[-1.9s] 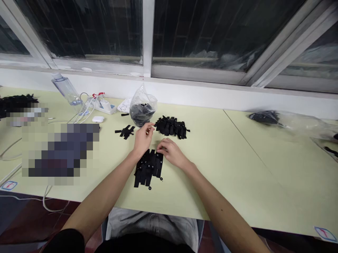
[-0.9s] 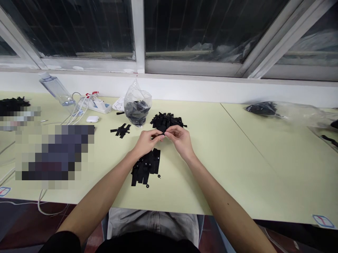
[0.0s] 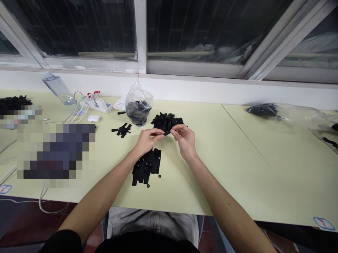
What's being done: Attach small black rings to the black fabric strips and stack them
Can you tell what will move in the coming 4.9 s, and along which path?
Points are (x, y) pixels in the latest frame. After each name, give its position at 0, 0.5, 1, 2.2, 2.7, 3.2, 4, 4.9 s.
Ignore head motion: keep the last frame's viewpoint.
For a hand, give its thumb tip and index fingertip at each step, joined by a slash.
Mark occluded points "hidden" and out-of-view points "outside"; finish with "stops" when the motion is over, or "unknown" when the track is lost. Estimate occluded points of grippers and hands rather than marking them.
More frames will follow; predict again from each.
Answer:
black fabric strip: (167, 133) (161, 133) (163, 133) (164, 134) (162, 140) (165, 141) (163, 143) (162, 142)
right hand: (172, 131)/(173, 130) (165, 136)/(161, 137) (166, 135)/(165, 135) (168, 135)/(166, 137) (167, 134)/(168, 135) (166, 136)/(167, 136) (168, 136)/(167, 139) (169, 137)/(166, 140)

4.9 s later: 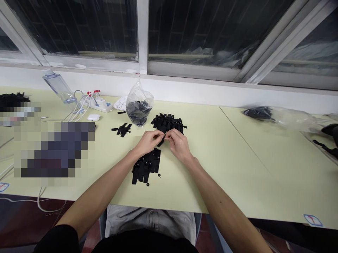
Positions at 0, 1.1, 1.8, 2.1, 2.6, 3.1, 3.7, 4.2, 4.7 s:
black fabric strip: (162, 141) (162, 142) (158, 143) (156, 137) (158, 136) (161, 138) stops
left hand: (164, 136)/(166, 140) (163, 136)/(163, 137) (162, 139)/(162, 140) (159, 132)/(160, 131) (159, 133)/(163, 128) (163, 137)/(167, 127) (164, 138)/(169, 129) (164, 138)/(169, 129) (165, 134)/(165, 129)
right hand: (169, 137)/(166, 140) (172, 133)/(171, 134) (167, 138)/(163, 139) (165, 140)/(163, 139) (167, 136)/(165, 137) (166, 134)/(165, 135) stops

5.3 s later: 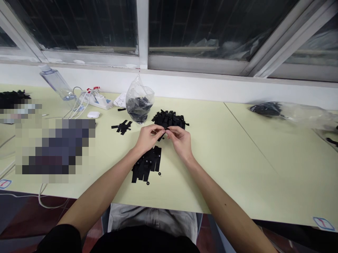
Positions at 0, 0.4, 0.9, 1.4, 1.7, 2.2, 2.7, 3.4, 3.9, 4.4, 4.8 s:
black fabric strip: (162, 135) (162, 134) (166, 132) (169, 130) (167, 132) (163, 134) (160, 137) (164, 137) (164, 137) (167, 139) (163, 138)
small black ring: (163, 138) (163, 138) (163, 138) hidden hidden hidden (163, 131) (165, 130) (167, 131) (168, 132) hidden
left hand: (165, 131)/(166, 131) (163, 132)/(165, 132) (166, 133)/(167, 133) (165, 138)/(163, 138) (163, 138)/(162, 139) (154, 137)/(159, 138) (162, 130)/(164, 130) (165, 132)/(167, 131) (165, 133)/(168, 131) (168, 135)/(169, 132) (167, 133)/(167, 131)
right hand: (168, 131)/(166, 130) (167, 132)/(165, 132) (169, 133)/(168, 132) (177, 127)/(176, 126) (174, 128)/(173, 128) (169, 131)/(168, 131) (165, 134)/(164, 134) (169, 131)/(167, 131) (170, 132)/(169, 133) (172, 133)/(173, 136) (170, 131)/(169, 133)

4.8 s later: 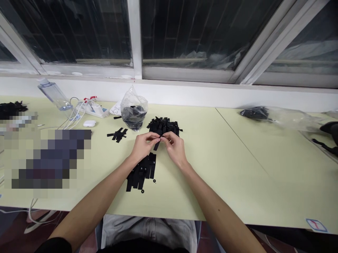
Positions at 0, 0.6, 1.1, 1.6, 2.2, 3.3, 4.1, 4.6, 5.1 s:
black fabric strip: (157, 144) (178, 129) (176, 123) hidden hidden hidden hidden hidden hidden
black fabric strip: hidden (153, 159) (153, 159) (153, 159) (154, 156) (156, 137) (156, 142) stops
left hand: (161, 139)/(161, 138) (163, 145)/(164, 145) (155, 137)/(158, 135) (150, 132)/(153, 128) (153, 134)/(156, 135) (156, 138)/(158, 136) (157, 137)/(160, 139) (158, 140)/(161, 141) (157, 139)/(159, 143)
right hand: (164, 138)/(163, 139) (182, 127)/(179, 132) (174, 120)/(175, 124) (158, 137)/(159, 138) (157, 151)/(159, 151) (160, 138)/(157, 138) (161, 138)/(161, 139) (162, 140)/(161, 141) (163, 140)/(159, 143)

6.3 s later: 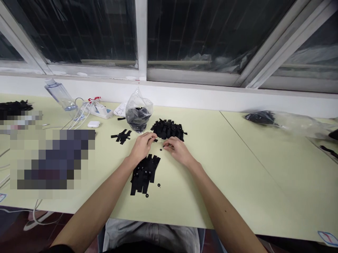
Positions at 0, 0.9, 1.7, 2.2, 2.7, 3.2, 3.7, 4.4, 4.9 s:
black fabric strip: (155, 141) (155, 140) (160, 143) (164, 140) (160, 140) (163, 139) stops
left hand: (154, 139)/(158, 138) (152, 138)/(161, 132) (161, 145)/(164, 137) (163, 143)/(166, 143) (160, 141)/(166, 136) (163, 144)/(167, 135) (163, 144)/(167, 135) (160, 140)/(163, 134) (161, 149)/(159, 150)
right hand: (165, 147)/(163, 148) (165, 146)/(164, 149) (164, 141)/(165, 141) (167, 140)/(168, 139) (166, 140)/(167, 139) (164, 141)/(164, 140) (164, 139)/(166, 140) (169, 136)/(172, 136) (168, 136)/(171, 135)

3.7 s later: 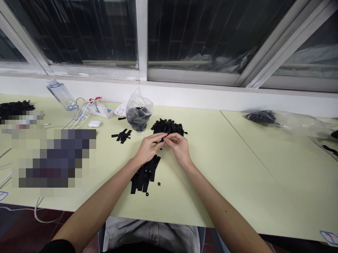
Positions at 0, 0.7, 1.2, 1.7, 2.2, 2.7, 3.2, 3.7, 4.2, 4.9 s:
black fabric strip: (164, 138) (164, 139) (163, 140) (161, 143) (159, 146) (161, 144) (162, 144) (163, 144) (163, 146) (180, 125)
small black ring: (161, 148) (161, 148) (161, 148) (161, 144) (160, 139) (162, 138) (163, 138) (164, 139) hidden hidden
left hand: (163, 143)/(167, 134) (161, 140)/(164, 133) (162, 148)/(160, 150) (159, 147)/(159, 149) (159, 139)/(162, 139) (161, 139)/(163, 139) (161, 139)/(164, 138) (163, 139)/(165, 139) (163, 139)/(166, 140) (155, 135)/(158, 129)
right hand: (164, 138)/(167, 139) (170, 135)/(172, 135) (169, 136)/(171, 135) (164, 139)/(168, 137) (161, 143)/(163, 142) (165, 140)/(165, 141) (167, 140)/(165, 139) (168, 140)/(165, 139) (166, 140)/(165, 141) (181, 121)/(180, 119)

